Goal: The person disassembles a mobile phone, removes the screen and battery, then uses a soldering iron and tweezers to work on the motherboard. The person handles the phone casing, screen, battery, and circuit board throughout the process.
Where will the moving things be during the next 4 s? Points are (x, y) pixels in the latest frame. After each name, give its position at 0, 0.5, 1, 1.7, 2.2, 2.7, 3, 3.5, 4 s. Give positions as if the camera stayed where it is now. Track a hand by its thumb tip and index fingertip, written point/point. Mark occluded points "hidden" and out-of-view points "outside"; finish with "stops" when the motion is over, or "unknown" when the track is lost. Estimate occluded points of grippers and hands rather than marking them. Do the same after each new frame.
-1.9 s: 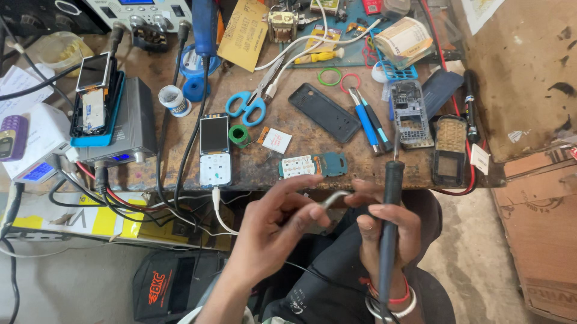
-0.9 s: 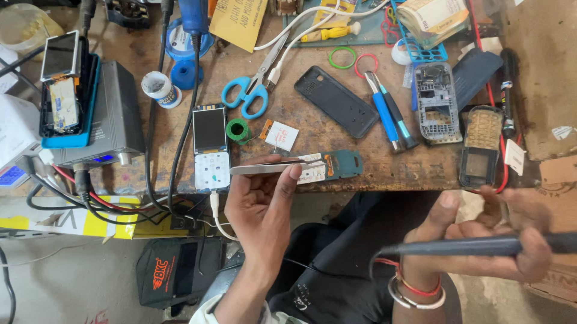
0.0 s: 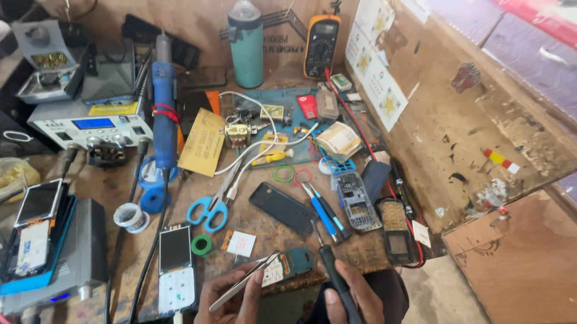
grey and black soldering iron: (339, 281) (337, 323) (330, 313) (329, 315) (326, 313) stops
left hand: (254, 274)/(240, 272) (248, 285)/(242, 280) (251, 278)/(244, 277) stops
right hand: (332, 289)/(341, 265) (307, 305)/(314, 284) (301, 294)/(309, 278) (297, 296)/(308, 280) (294, 296)/(306, 278) stops

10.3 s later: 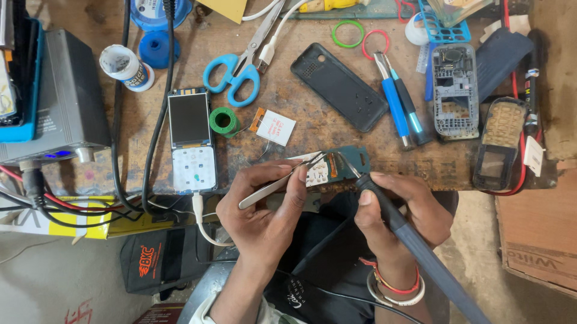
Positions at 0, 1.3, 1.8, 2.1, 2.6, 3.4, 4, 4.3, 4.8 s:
metal tweezers: (279, 183) (169, 215) (166, 216) (178, 212) (273, 183) (279, 182) stops
grey and black soldering iron: (407, 233) (340, 228) (336, 228) (351, 238) (399, 239) stops
left hand: (299, 174)/(286, 171) (187, 195)/(165, 199) (184, 195)/(161, 199) (198, 192)/(176, 193) (292, 175)/(278, 167) (296, 174)/(288, 169) stops
right hand: (361, 195)/(380, 177) (276, 178)/(283, 164) (274, 179)/(284, 167) (287, 192)/(299, 175) (358, 195)/(374, 183) (351, 192)/(368, 177) (353, 193)/(369, 177) (353, 195)/(370, 181) (350, 194)/(370, 175)

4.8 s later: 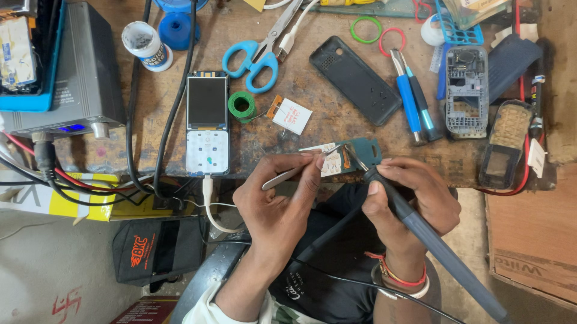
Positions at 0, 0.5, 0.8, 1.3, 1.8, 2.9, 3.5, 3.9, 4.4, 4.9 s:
metal tweezers: (299, 168) (298, 169) (298, 170) (297, 172) (297, 171) (296, 172) (298, 172) (296, 173) (298, 180) (304, 190)
grey and black soldering iron: (417, 225) (419, 226) (422, 228) (424, 230) (426, 232) (424, 232) (420, 229) (423, 231) stops
left hand: (316, 164)/(307, 158) (313, 164)/(306, 158) (314, 165)/(306, 159) (313, 166)/(306, 160) (312, 166)/(305, 162) (312, 166)/(303, 162) (312, 165)/(303, 162) (311, 166)/(303, 163) (315, 175)/(305, 171) (320, 186)/(309, 182)
right hand: (368, 184)/(387, 166) (371, 184)/(388, 171) (372, 187)/(390, 171) (374, 188)/(389, 176) (376, 193)/(391, 177) (374, 192)/(389, 177) (374, 188)/(388, 172) (374, 190)/(389, 176) (374, 192)/(390, 177) (374, 192)/(389, 181)

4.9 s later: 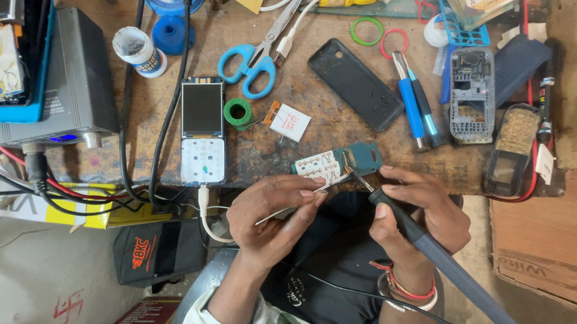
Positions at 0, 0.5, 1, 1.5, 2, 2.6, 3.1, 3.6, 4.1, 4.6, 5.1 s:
metal tweezers: (302, 201) (302, 193) (311, 188) (313, 189) (313, 188) (311, 185) (295, 179) stops
grey and black soldering iron: (429, 247) (433, 207) (415, 219) (414, 220) (410, 213) (422, 225) (421, 225) (413, 209) (424, 229) (419, 222) (417, 220)
left hand: (319, 196)/(307, 193) (319, 194)/(306, 187) (322, 187)/(307, 185) (314, 191)/(311, 190) (317, 190)/(309, 187) (320, 188)/(307, 181) (313, 182)/(296, 169) (314, 180)/(299, 171) (311, 183)/(298, 166) stops
right hand: (375, 202)/(391, 190) (387, 182)/(404, 166) (415, 229)/(406, 197) (408, 222)/(407, 196) (399, 213)/(403, 187) (418, 232)/(411, 200) (431, 230)/(406, 202) (385, 212)/(395, 182) (415, 234)/(404, 201) (402, 239)/(401, 197) (405, 232)/(399, 193)

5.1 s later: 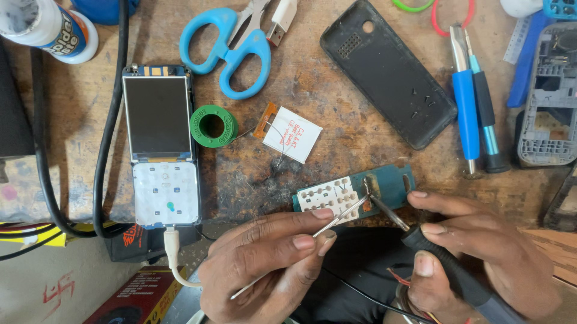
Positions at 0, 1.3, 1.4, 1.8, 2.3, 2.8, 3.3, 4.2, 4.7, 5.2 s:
metal tweezers: (303, 244) (300, 246) (299, 246) (301, 241) (298, 247) (294, 252) (276, 240) (276, 228) (208, 258) (368, 154)
grey and black soldering iron: (454, 271) (457, 275) (457, 275) (458, 275) (459, 277) (462, 282) (481, 302) (484, 294) outside outside
green phone circuit board with white keypad: (354, 194) (354, 194) (354, 194) (354, 194) (354, 194) (357, 196) (357, 190) (361, 181) stops
left hand: (320, 243)/(303, 232) (316, 247)/(295, 239) (315, 247)/(296, 239) (316, 239)/(298, 232) (312, 248)/(293, 238) (309, 253)/(290, 245) (295, 232)/(275, 228) (295, 219)/(275, 218) (250, 232)/(210, 229) (417, 138)/(432, 114)
right hand: (433, 276)/(434, 234) (434, 270)/(433, 234) (433, 272)/(439, 238) (412, 259)/(437, 234) (426, 273)/(435, 234) (429, 266)/(437, 237) (419, 251)/(438, 232) (433, 242)/(459, 222) (458, 255)/(487, 226) (522, 315)/(563, 268)

